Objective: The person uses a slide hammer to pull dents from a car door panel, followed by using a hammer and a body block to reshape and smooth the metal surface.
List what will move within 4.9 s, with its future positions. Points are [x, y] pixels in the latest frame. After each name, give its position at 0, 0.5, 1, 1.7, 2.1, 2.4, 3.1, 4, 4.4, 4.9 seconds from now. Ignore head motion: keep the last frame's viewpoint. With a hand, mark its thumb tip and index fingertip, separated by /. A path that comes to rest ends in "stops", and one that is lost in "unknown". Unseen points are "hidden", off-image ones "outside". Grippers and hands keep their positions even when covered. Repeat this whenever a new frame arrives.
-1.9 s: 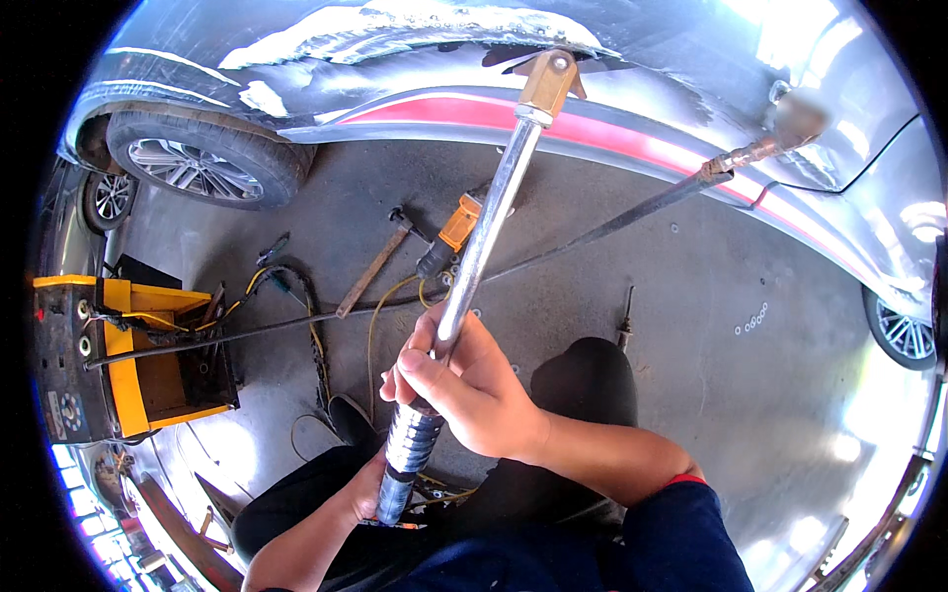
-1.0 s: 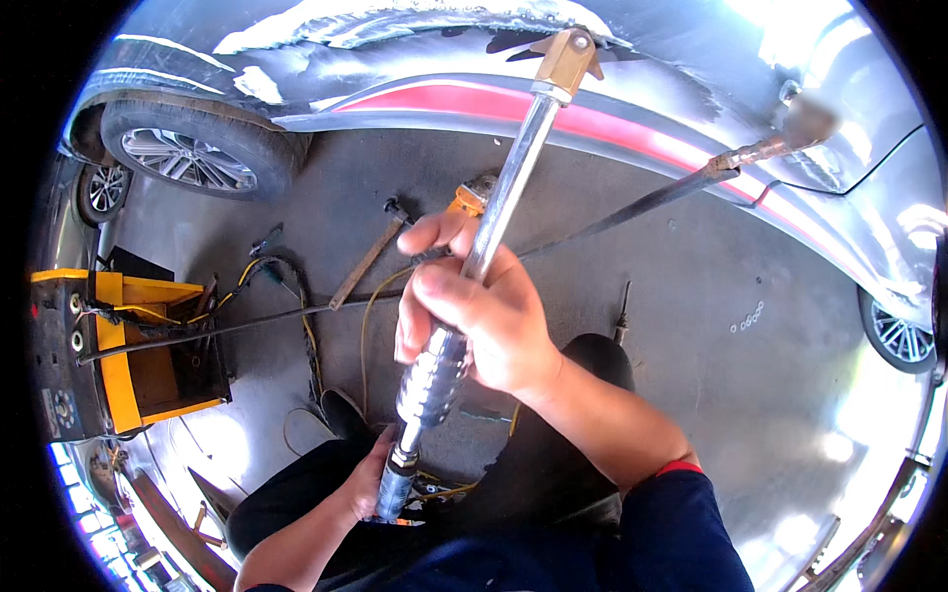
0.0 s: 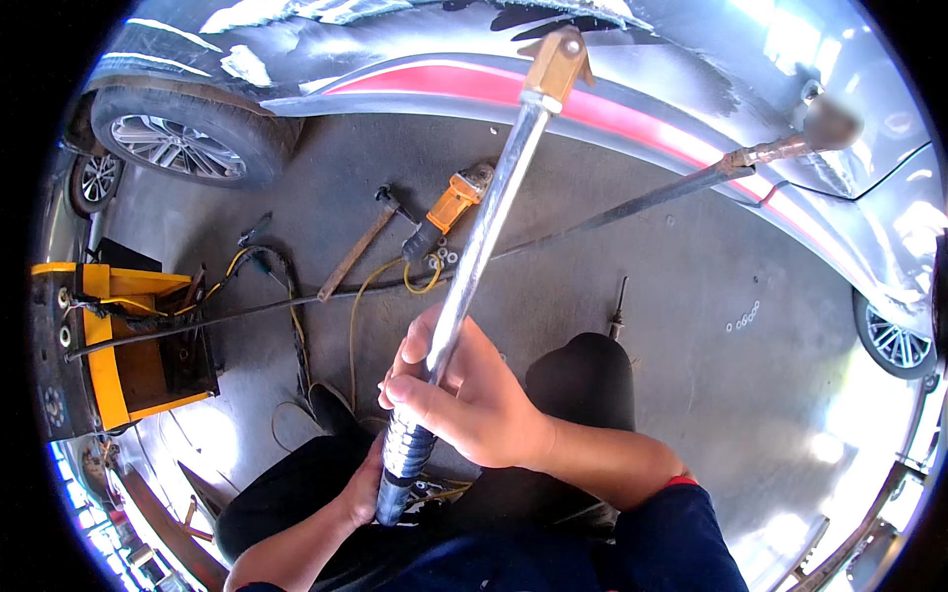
chrome slide hammer with brass tip: [461, 293] [461, 284] [461, 275] [459, 290] [456, 335] [466, 300] [479, 285] stops
left hand: [402, 451]/[417, 436] [395, 444]/[416, 435] [400, 443]/[421, 431] [398, 455]/[414, 438] [401, 468]/[420, 464] [403, 456]/[420, 445] [406, 458]/[419, 437] [407, 456]/[421, 433] [402, 458]/[402, 424] [376, 461]/[387, 435]
right hand: [400, 393]/[410, 353] [398, 375]/[411, 342] [394, 373]/[405, 342] [372, 363]/[365, 330] [369, 443]/[369, 430] [376, 405]/[378, 390] [385, 397]/[386, 381] [390, 398]/[389, 380] [391, 399]/[392, 383] [461, 199]/[414, 160]

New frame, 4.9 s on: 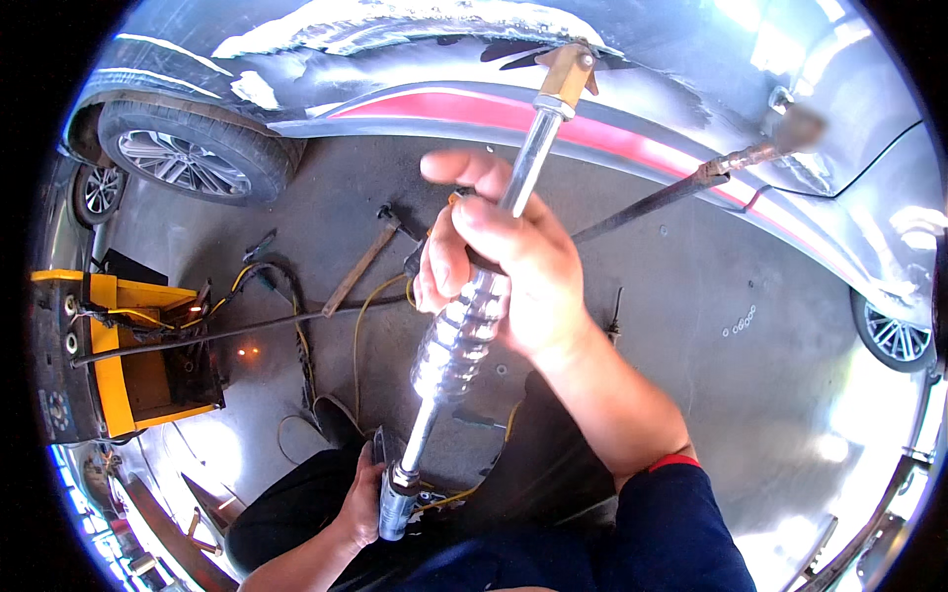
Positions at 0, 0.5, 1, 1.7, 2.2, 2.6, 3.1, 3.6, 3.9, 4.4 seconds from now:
chrome slide hammer with brass tip: [481, 293] [474, 306] [470, 296] [467, 297] [471, 295] [453, 289] [464, 292] [470, 293] [466, 298] [463, 318]
left hand: [383, 467]/[393, 443] [395, 464]/[402, 437] [397, 464]/[406, 438] [382, 449]/[412, 447] [397, 463]/[406, 442] [349, 449]/[332, 418] [418, 480]/[423, 446] [416, 468]/[422, 445] [401, 460]/[415, 446] [400, 457]/[419, 451]
right hand: [463, 218]/[421, 183] [388, 403]/[383, 392] [381, 391]/[380, 383] [440, 251]/[394, 218] [423, 314]/[389, 278] [384, 380]/[385, 313] [402, 404]/[412, 382] [405, 398]/[418, 385] [395, 356]/[381, 328] [391, 412]/[396, 399]

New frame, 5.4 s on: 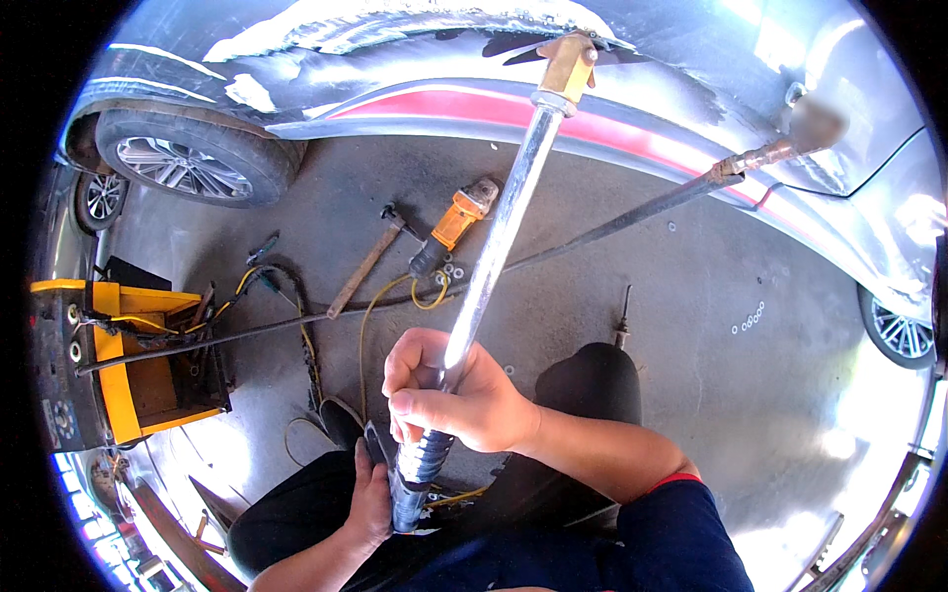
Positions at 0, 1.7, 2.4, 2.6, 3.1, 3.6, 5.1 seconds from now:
chrome slide hammer with brass tip: [477, 296] [453, 348] [462, 378] [460, 384] [452, 365] stops
wooden-handled body hammer: [367, 260] [367, 260] [367, 260] [367, 260] [361, 254] [356, 270] [467, 186]
left hand: [388, 457]/[378, 428] [324, 197]/[332, 88] unknown
right hand: [392, 404]/[400, 395] [435, 354]/[414, 381] [452, 371]/[453, 378] [461, 378]/[463, 377] [348, 297]/[350, 274] [340, 299]/[365, 272] [382, 160]/[372, 174]

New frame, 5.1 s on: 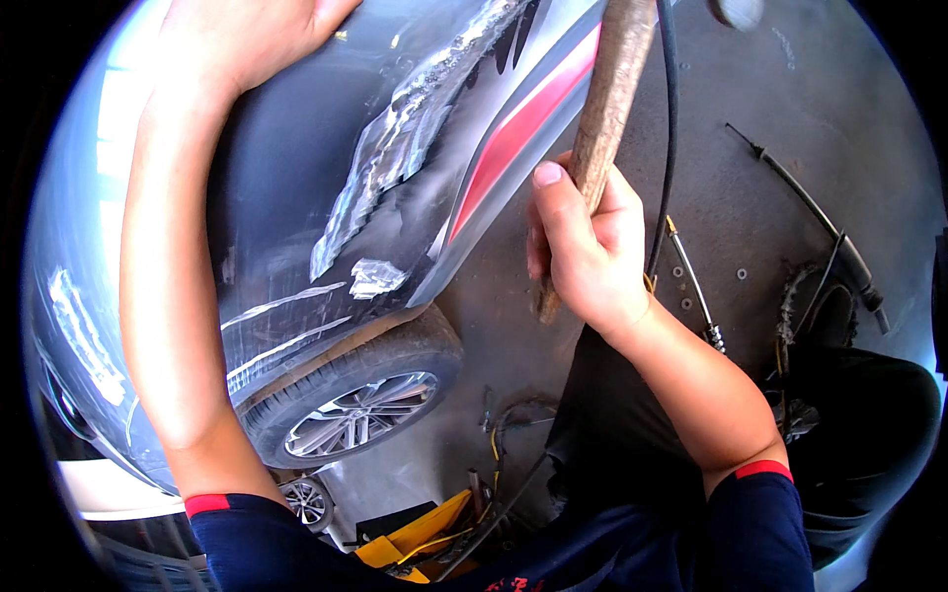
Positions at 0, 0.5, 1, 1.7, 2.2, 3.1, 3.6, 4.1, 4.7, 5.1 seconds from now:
wooden-handled body hammer: [607, 111] [601, 104] [665, 101] [688, 176] [524, 130] [473, 153] [464, 175] [482, 177] [466, 186] [474, 200]
right hand: [543, 167]/[544, 191] [542, 162]/[550, 182] [595, 161]/[601, 170] [651, 160]/[646, 156] [497, 179]/[501, 175] [457, 186]/[465, 162] [448, 211]/[472, 197] [459, 207]/[475, 186] [454, 222]/[463, 197] [464, 229]/[475, 215]

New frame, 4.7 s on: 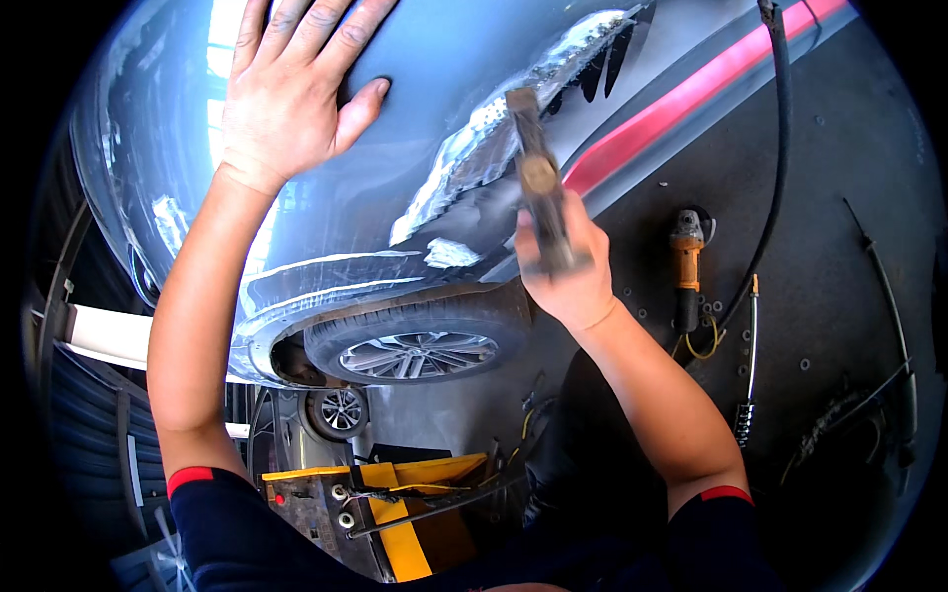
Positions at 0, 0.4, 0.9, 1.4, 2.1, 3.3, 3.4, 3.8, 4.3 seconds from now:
wooden-handled body hammer: [544, 200] [547, 215] [676, 264] [723, 201] [671, 89] [626, 119] [658, 126] [651, 106] [662, 111]
left hand: [375, 84]/outside [384, 82]/outside [531, 170]/[534, 77] [531, 181]/[480, 102] [511, 176]/[405, 157] [519, 178]/[422, 147] unknown
right hand: [524, 230]/[537, 210] [531, 239]/[544, 229] [636, 262]/[642, 263] [651, 219]/[670, 208] [643, 143]/[644, 128] [602, 160]/[617, 150] [622, 183]/[625, 146] [634, 167]/[624, 141] [635, 172]/[628, 141]

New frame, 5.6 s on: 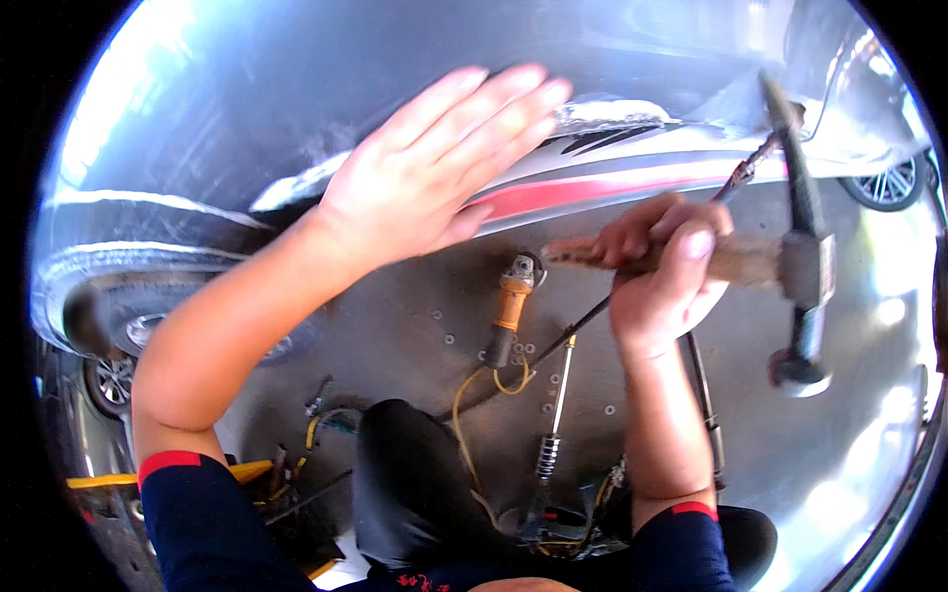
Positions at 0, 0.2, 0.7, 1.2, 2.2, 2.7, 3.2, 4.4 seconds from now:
wooden-handled body hammer: [733, 260] [672, 346] [655, 368] [643, 347] [605, 219] [609, 187] [587, 177] [606, 180]
left hand: [483, 201]/[553, 116] [446, 178]/[530, 86] [567, 168]/[655, 102] [543, 144]/[631, 63] [458, 76]/outside [472, 62]/[609, 6] unknown
right hand: [704, 229]/[666, 233] [654, 320]/[627, 325] [648, 344]/[630, 350] [614, 311]/[603, 321] [567, 201]/[573, 198] [538, 196]/[579, 199] [557, 191]/[570, 177] [575, 190]/[581, 185]

